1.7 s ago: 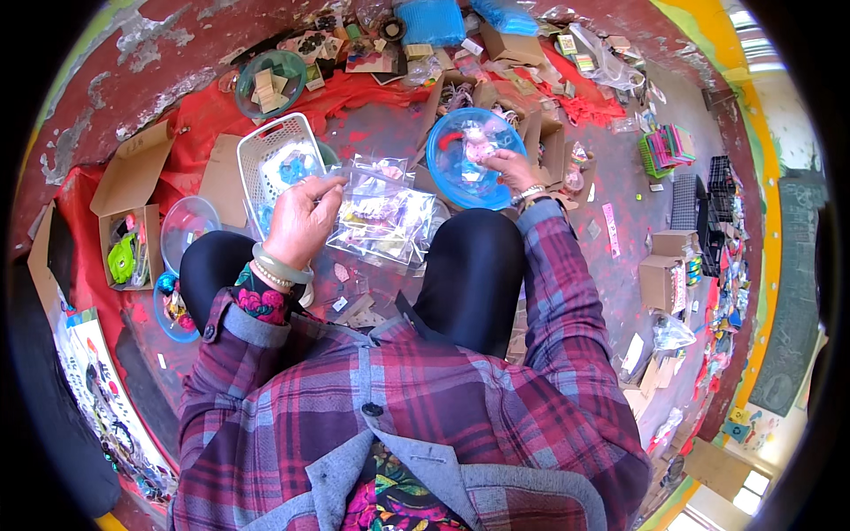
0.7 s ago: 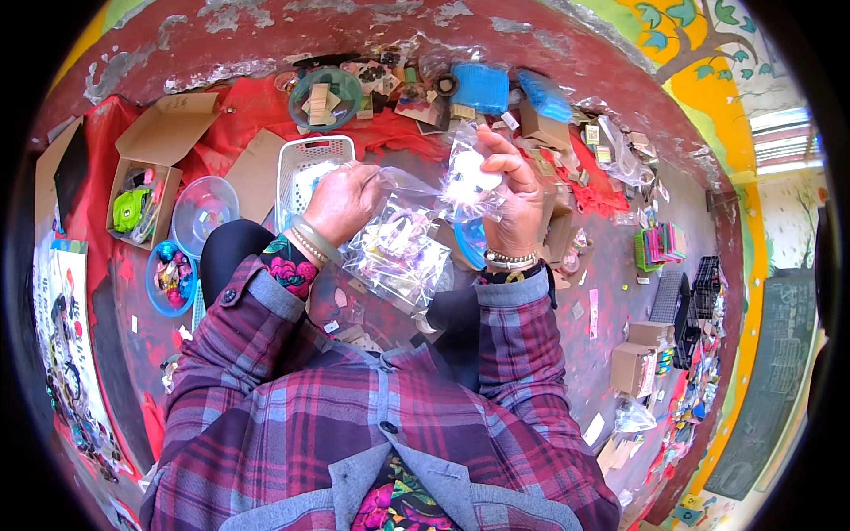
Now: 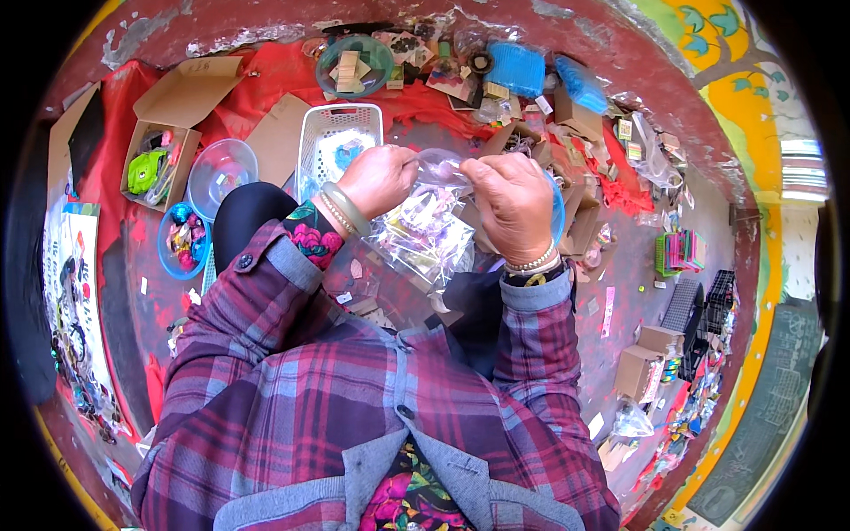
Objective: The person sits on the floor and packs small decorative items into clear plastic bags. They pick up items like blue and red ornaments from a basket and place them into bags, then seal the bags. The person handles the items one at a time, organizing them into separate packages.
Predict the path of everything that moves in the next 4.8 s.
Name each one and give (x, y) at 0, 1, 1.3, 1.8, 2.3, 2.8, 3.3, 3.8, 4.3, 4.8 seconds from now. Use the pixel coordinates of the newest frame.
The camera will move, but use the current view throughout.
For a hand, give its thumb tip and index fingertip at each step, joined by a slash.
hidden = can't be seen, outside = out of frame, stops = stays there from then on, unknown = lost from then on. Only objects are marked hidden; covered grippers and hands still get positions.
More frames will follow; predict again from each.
clear plastic bag: (440, 174) (443, 177) (438, 187) (433, 185) (426, 207) (423, 201) (437, 179) (434, 188) stops
pink pom-pom ornament in wrapper: (448, 170) (439, 193) (437, 199) (427, 202) (420, 220) (417, 217) (438, 207) stops
red pom-pom hair tie: (521, 196) (521, 196) (521, 196) (521, 196) (521, 196) (521, 196) (521, 196) (531, 193) (515, 226) (505, 225)
left hand: (413, 163)/(409, 171) (423, 168)/(422, 176) (426, 175)/(425, 178) (422, 171)/(422, 178) (428, 180)/(430, 193) (420, 183)/(426, 199) (416, 159)/(423, 172) (416, 169)/(424, 181) stops
right hand: (479, 181)/(472, 165) (465, 186)/(464, 176) (448, 192)/(456, 193) (442, 202)/(449, 202) (436, 199)/(433, 199) (432, 202)/(428, 202) (549, 174)/(549, 175) (539, 193)/(540, 194) (522, 231)/(519, 224) (531, 217)/(524, 205)

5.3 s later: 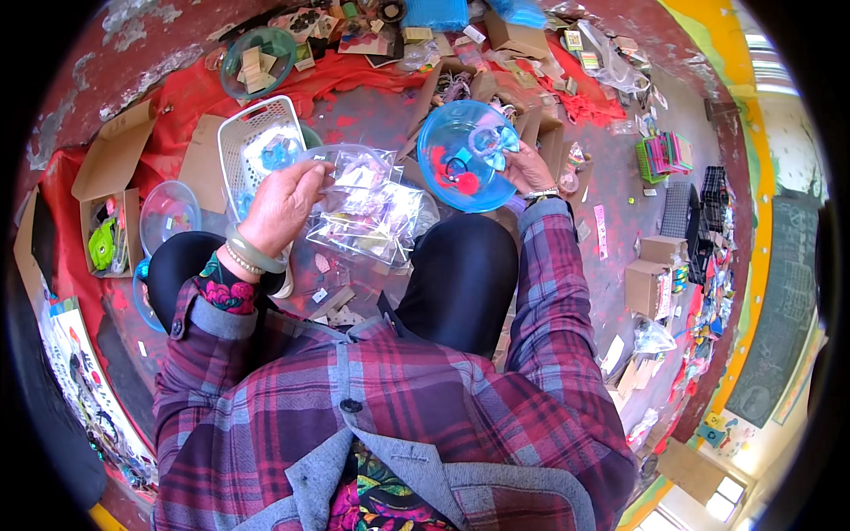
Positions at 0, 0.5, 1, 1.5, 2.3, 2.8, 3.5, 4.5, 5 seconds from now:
clear plastic bag: (348, 175) (346, 173) (341, 184) (327, 194) (335, 195) (333, 199) (326, 193) (330, 182) (323, 180)
pink pom-pom ornament in wrapper: (356, 194) (353, 193) (326, 226) (319, 223) (322, 225) (322, 227) (326, 224) (336, 210) (333, 206)
light blue bow hair tie: (499, 146) (506, 143) (405, 150) (331, 151) (341, 188) (337, 185) (333, 177) (323, 159) (313, 156)
left hand: (316, 167)/(331, 172) (316, 165)/(330, 170) (315, 178)/(329, 184) (304, 173)/(316, 188) (322, 180)/(333, 174) (322, 174)/(334, 170) (301, 162)/(322, 163) (294, 150)/(308, 146) (283, 143)/(305, 146)
right hand: (504, 149)/(499, 137) (513, 148)/(506, 131) (436, 152)/(415, 138) (351, 174)/(344, 155) (356, 184)/(346, 186) (342, 170)/(333, 164) (343, 150)/(329, 124) (348, 133)/(342, 138) (337, 136)/(333, 128)

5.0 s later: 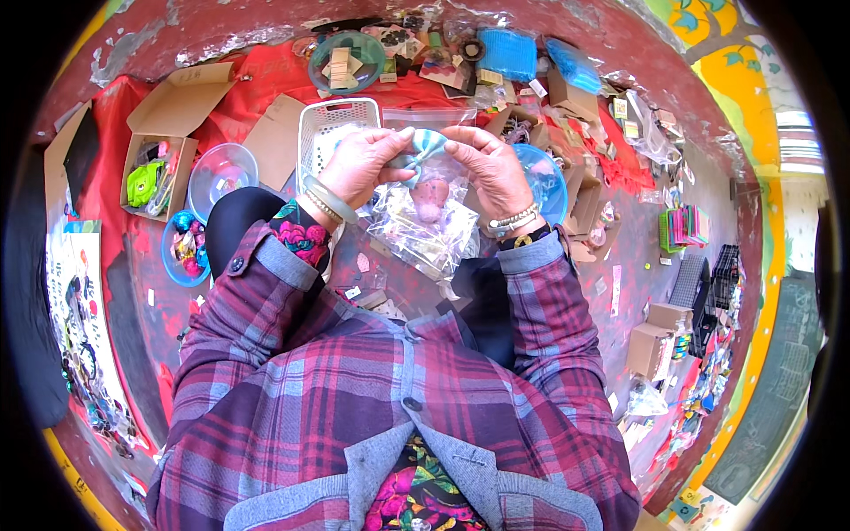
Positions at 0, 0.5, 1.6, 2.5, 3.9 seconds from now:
clear plastic bag: (428, 173) (430, 170) (423, 174) (433, 152) (423, 176)
pink pom-pom ornament in wrapper: (430, 196) (429, 199) hidden (411, 176) (425, 196)
left hand: (404, 132)/(418, 141) (409, 137)/(419, 128) (427, 155)/(438, 136) (399, 130)/(419, 121) (388, 134)/(414, 124)
right hand: (453, 141)/(446, 135) (452, 147)/(446, 140) (435, 156)/(436, 140) (599, 133)/(597, 129) (596, 338)/(620, 319)

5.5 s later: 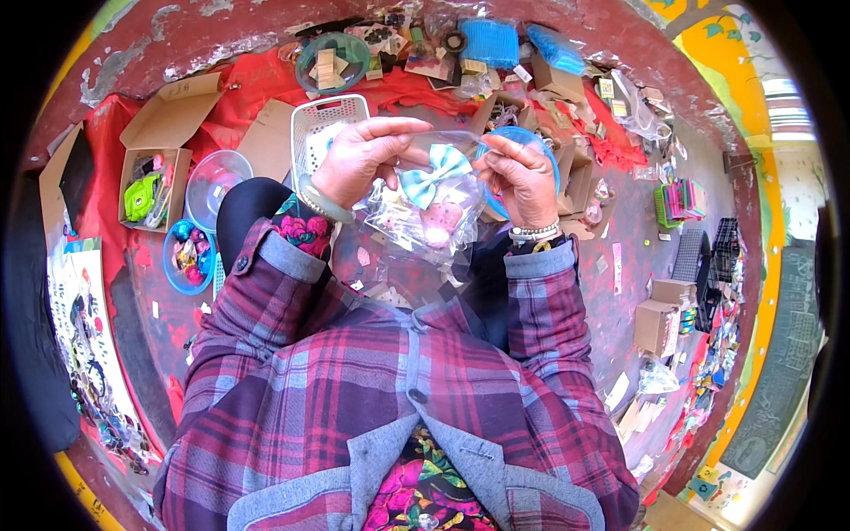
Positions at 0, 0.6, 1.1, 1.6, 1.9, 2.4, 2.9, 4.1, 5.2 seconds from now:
clear plastic bag: (437, 189) (437, 187) (438, 163) (434, 185) (445, 195) (455, 191) (336, 97) (323, 182) hidden
pink pom-pom ornament in wrapper: (442, 219) (439, 217) (446, 173) (426, 203) (423, 211) (442, 206) (364, 105) (340, 191) hidden
light blue bow hair tie: (434, 175) (434, 170) (429, 163) (426, 174) (414, 185) (426, 175) (330, 88) (301, 170) hidden
red pom-pom hair tie: hidden hidden hidden hidden hidden hidden hidden (507, 189) (530, 156)
left hand: (404, 135)/(424, 126) (401, 133)/(405, 128) (408, 145)/(415, 119) (425, 182)/(423, 166) (409, 177)/(407, 169) (405, 160)/(400, 157) (303, 88)/(307, 89) (290, 193)/(286, 195) (297, 142)/(299, 137)
right hand: (495, 156)/(484, 141) (501, 158)/(486, 155) (484, 150)/(480, 132) (444, 182)/(445, 173) (454, 183)/(456, 176) (486, 177)/(489, 172) (518, 140)/(509, 137) (513, 196)/(522, 181) (544, 122)/(544, 120)

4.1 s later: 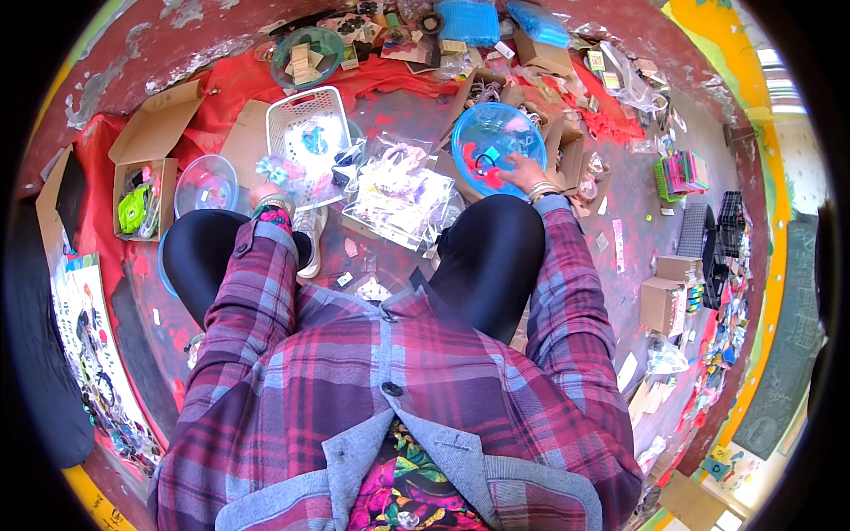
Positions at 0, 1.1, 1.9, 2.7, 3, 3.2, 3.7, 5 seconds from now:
clear plastic bag: (295, 179) hidden hidden hidden hidden hidden hidden (484, 153)
red pom-pom hair tie: (486, 167) (491, 128) (417, 150) (547, 133) (576, 153) (567, 149) (544, 134) (571, 153)
bagged blue ornament: (315, 138) (315, 138) hidden (383, 139) (437, 139) (475, 139) (478, 152) hidden
left hand: (267, 194)/(263, 196) (264, 143)/(266, 138) (302, 139)/(307, 138) (371, 132)/(367, 131) (422, 132)/(416, 131) (457, 128)/(447, 123) (277, 160)/(262, 162) (423, 122)/(416, 124)
right hand: (492, 173)/(501, 157) (502, 89)/(503, 87) (416, 127)/(414, 129) (562, 106)/(561, 107) (595, 129)/(590, 132) (587, 128)/(583, 128) (558, 104)/(552, 104) (592, 129)/(584, 127)

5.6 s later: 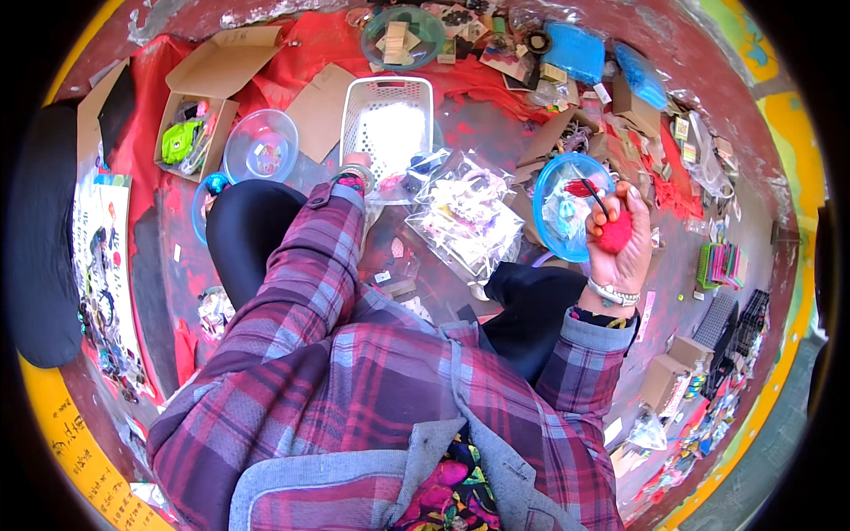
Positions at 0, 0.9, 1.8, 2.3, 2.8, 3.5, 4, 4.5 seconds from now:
red pom-pom hair tie: (608, 223) (604, 222) (658, 255) (650, 249) (647, 245) (622, 231) stops
bagged pink flower ornament: (390, 185) (407, 171) (516, 163) (569, 215) stops
left hand: (354, 157)/(353, 162) (400, 156)/(408, 157) (504, 144)/(513, 142) (561, 175)/(546, 154) (355, 126)/(362, 127) (397, 134)/(383, 119) (389, 121)/(391, 113) (394, 121)/(396, 120)
right hand: (635, 188)/(619, 188) (627, 189)/(614, 190) (686, 243)/(679, 237) (679, 234)/(669, 231) (672, 224)/(664, 219) (649, 204)/(638, 205) (642, 200)/(632, 204) (642, 202)/(631, 205)

